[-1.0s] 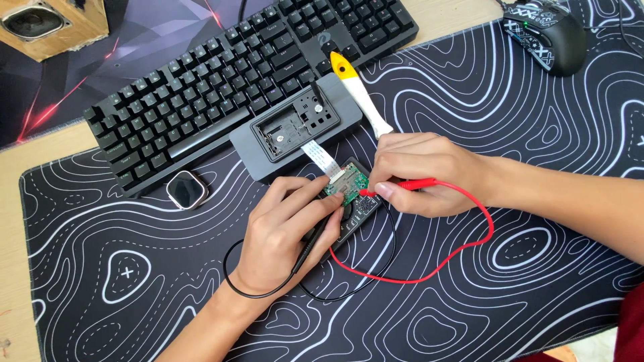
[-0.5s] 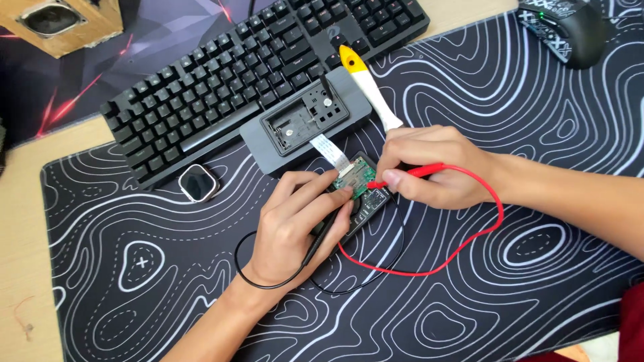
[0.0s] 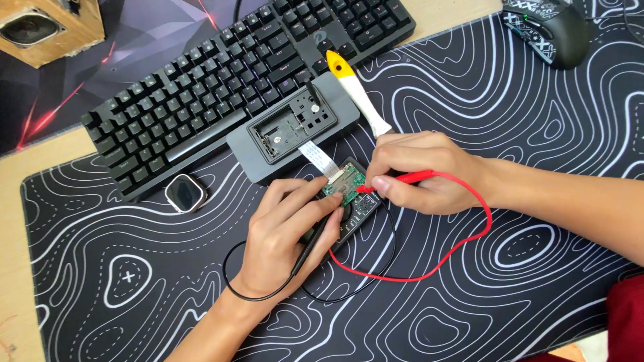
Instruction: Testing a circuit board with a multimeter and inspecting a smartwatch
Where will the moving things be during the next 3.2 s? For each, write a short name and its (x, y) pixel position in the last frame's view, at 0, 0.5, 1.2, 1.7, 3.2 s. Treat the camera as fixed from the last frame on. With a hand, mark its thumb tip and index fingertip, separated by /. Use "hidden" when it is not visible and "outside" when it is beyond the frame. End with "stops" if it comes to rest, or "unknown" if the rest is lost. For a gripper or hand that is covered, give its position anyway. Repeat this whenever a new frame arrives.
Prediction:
red multimeter probe: (399, 181) (395, 187) (398, 177) (399, 175) (379, 191)
black multimeter probe: (310, 244) (311, 241) (312, 240) (308, 243) (340, 189)
left hand: (340, 213)/(339, 199) (339, 211)/(338, 196) (340, 211)/(338, 195) (334, 214)/(332, 209) (346, 200)/(338, 198)
right hand: (375, 181)/(374, 188) (371, 187)/(368, 190) (374, 174)/(369, 181) (377, 173)/(370, 181) (350, 212)/(356, 194)

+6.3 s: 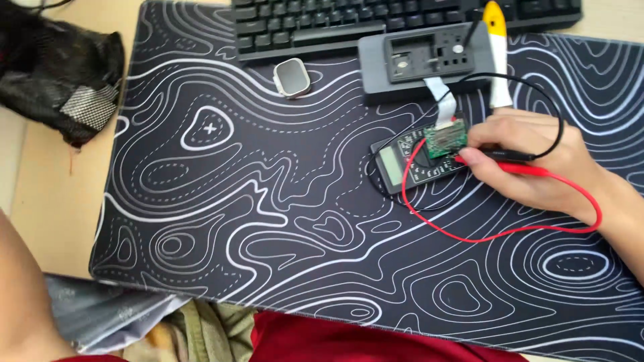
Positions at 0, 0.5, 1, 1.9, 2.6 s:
red multimeter probe: (505, 167) (508, 172) (495, 168) (494, 184) (481, 180)
black multimeter probe: (500, 155) (499, 159) (484, 153) (444, 173) (397, 182)
right hand: (460, 157)/(468, 149) (459, 161)/(464, 151) (454, 161)/(459, 153) (458, 190)/(455, 170) (480, 166)/(477, 160)

